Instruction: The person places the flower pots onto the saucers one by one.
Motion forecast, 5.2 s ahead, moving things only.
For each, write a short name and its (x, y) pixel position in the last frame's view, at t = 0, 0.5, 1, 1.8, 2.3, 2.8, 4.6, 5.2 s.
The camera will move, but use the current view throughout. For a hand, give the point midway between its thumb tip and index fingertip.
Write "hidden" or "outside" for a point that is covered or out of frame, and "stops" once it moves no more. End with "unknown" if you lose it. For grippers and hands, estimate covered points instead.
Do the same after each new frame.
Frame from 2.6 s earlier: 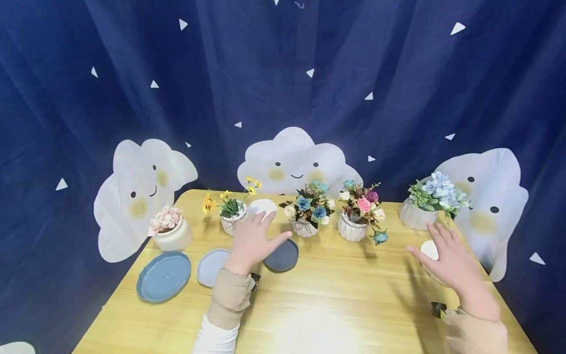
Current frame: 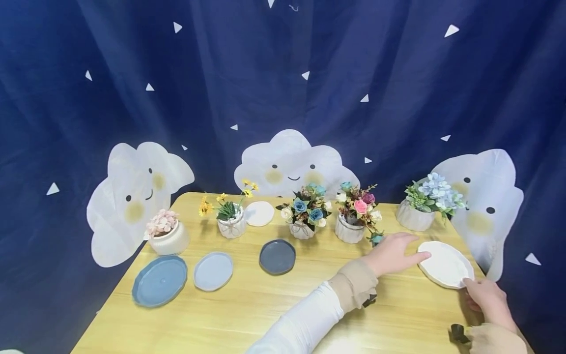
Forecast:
left hand: (427, 245) (421, 240) (417, 228) (411, 217) (410, 213) (414, 210) (416, 210) (420, 212)

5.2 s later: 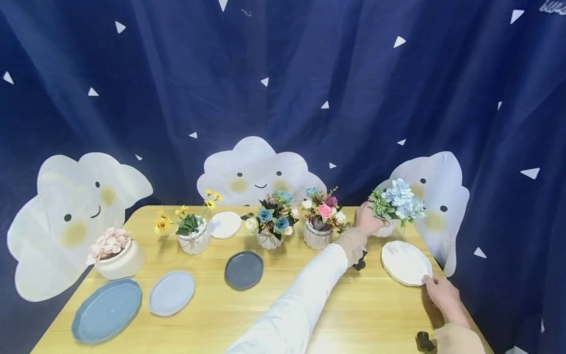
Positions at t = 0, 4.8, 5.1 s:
white pot with pale blue hydrangeas: (390, 210) (423, 254) (420, 255)
left hand: (383, 213) (397, 257) (390, 265)

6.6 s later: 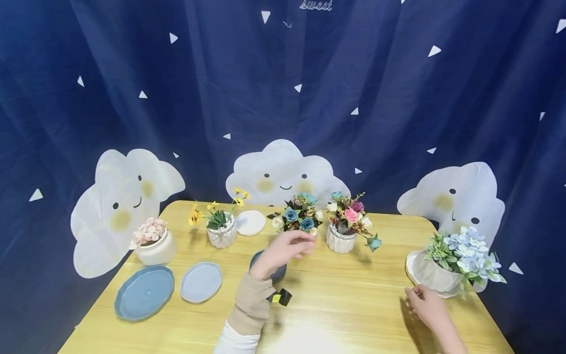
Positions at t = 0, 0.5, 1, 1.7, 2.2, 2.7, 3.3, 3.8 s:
dark gray saucer: (268, 267) (268, 267) (268, 267) (267, 266) (275, 267) (288, 269) (308, 275) (318, 278)
left hand: (313, 244) (269, 236) (259, 243) (257, 250) (265, 252) (279, 255) (299, 264) (307, 267)
right hand: (409, 296) (387, 287) (363, 277) (359, 272) (357, 273) (345, 273) (334, 276) (337, 281)

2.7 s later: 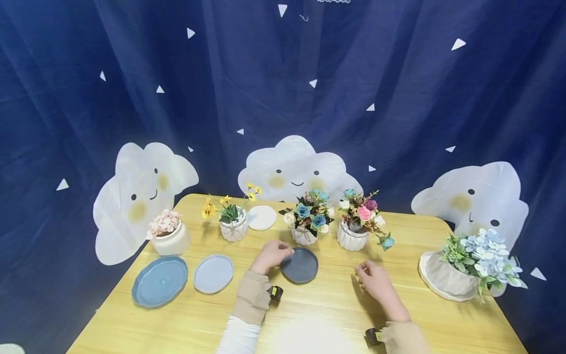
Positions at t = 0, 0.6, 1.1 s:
dark gray saucer: (299, 265) (319, 272) (329, 276)
left hand: (290, 251) (309, 260) (318, 264)
right hand: (356, 272) (344, 273) (348, 279)

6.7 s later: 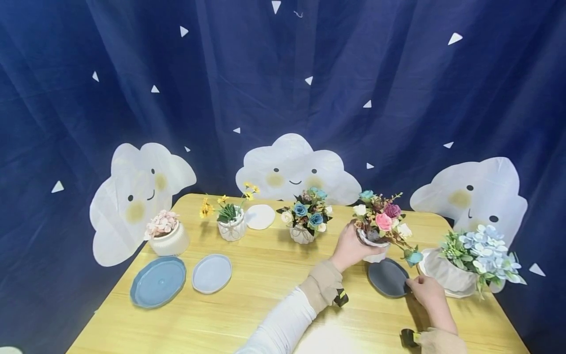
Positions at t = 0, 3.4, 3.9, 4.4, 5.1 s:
ribbed white pot with pink, purple and teal roses: (378, 232) (402, 264) stops
left hand: (377, 234) (393, 270) (376, 260) (350, 240) (297, 219)

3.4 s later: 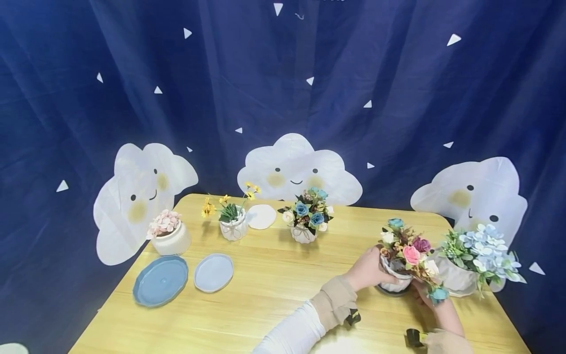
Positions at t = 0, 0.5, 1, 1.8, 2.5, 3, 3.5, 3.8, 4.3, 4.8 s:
left hand: (394, 269) (377, 259) (351, 239) (298, 218) (253, 212) (233, 211) (217, 217) (215, 229) (213, 241) (209, 247)

